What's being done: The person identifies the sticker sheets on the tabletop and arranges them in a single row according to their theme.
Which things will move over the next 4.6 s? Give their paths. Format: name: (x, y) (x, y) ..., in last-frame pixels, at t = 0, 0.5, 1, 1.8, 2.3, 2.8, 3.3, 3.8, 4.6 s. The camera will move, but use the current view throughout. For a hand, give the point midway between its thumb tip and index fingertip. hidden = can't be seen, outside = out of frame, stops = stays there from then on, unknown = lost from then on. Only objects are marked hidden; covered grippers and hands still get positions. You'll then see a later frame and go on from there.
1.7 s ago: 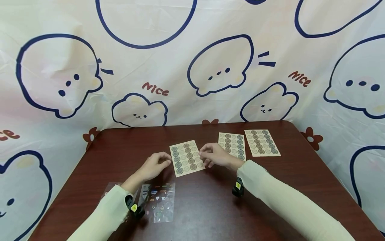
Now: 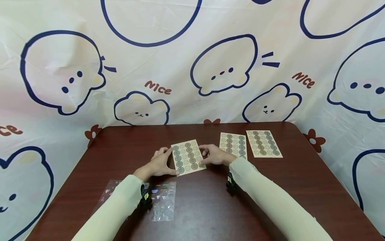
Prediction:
left hand: (172, 159) (173, 160) (173, 159) (173, 160) (178, 154) (174, 151) (172, 148) (171, 150) (171, 152)
right hand: (195, 155) (196, 155) (196, 153) (195, 152) (198, 151) (198, 149) (197, 147) (196, 151) (198, 154)

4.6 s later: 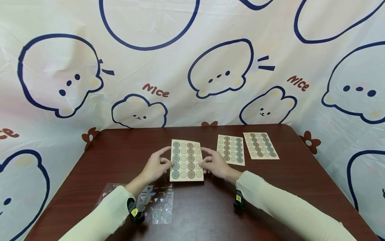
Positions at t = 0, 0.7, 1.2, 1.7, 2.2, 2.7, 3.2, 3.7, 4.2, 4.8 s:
beige sheet of round stickers: (186, 161) (188, 162) (189, 164) (190, 165) (191, 168) (192, 173) (193, 178) (194, 182) (195, 185) (196, 189)
left hand: (169, 155) (170, 156) (170, 157) (171, 158) (172, 161) (172, 165) (173, 169) (175, 173) (176, 177) (177, 180)
right hand: (196, 156) (197, 157) (199, 158) (200, 160) (201, 163) (202, 167) (203, 171) (206, 175) (207, 178) (206, 181)

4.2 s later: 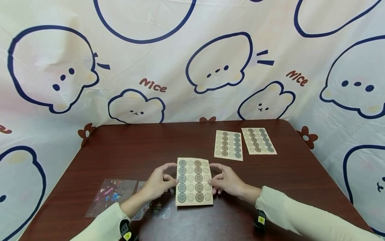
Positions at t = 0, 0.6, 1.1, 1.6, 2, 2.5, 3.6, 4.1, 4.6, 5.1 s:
beige sheet of round stickers: (194, 181) (194, 184) (194, 187) (194, 188) (194, 188) (193, 190) stops
left hand: (174, 173) (175, 177) (175, 180) (175, 181) (175, 183) stops
right hand: (205, 174) (204, 177) (204, 178) (204, 179) (203, 179) (203, 181) (203, 182) (204, 181) (202, 183) (201, 183)

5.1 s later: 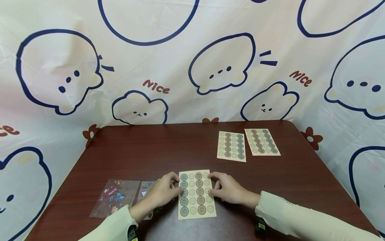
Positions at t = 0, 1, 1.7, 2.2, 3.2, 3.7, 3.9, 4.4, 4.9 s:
left hand: (177, 185) (182, 176) (182, 171) (189, 165) (200, 158) (204, 149) (207, 148) (211, 152) (214, 153)
right hand: (204, 184) (208, 178) (217, 172) (221, 165) (233, 158) (237, 153) (239, 152) stops

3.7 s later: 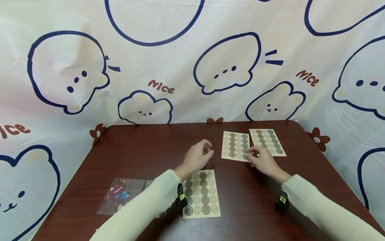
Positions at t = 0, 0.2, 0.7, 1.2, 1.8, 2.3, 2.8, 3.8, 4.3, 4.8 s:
left hand: (209, 149) (211, 148) (216, 152) (219, 153) (222, 151) (223, 153) (222, 152) (223, 152) (223, 152) (216, 145)
right hand: (241, 154) (244, 152) (247, 151) (245, 151) (246, 151) (245, 152) (245, 152) (246, 146) stops

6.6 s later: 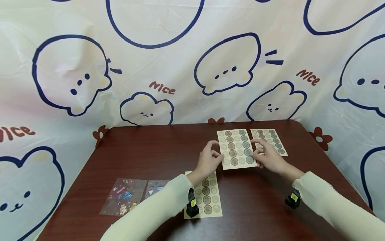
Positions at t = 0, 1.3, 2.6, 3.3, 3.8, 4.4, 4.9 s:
beige sheet of round stickers: (236, 149) (239, 161) (240, 171) (240, 173) (241, 173) (243, 177) (243, 182)
left hand: (218, 149) (220, 161) (221, 170) (221, 173) (221, 173) (223, 176) (223, 181)
right hand: (246, 147) (249, 160) (251, 169) (251, 171) (252, 171) (254, 175) (253, 181)

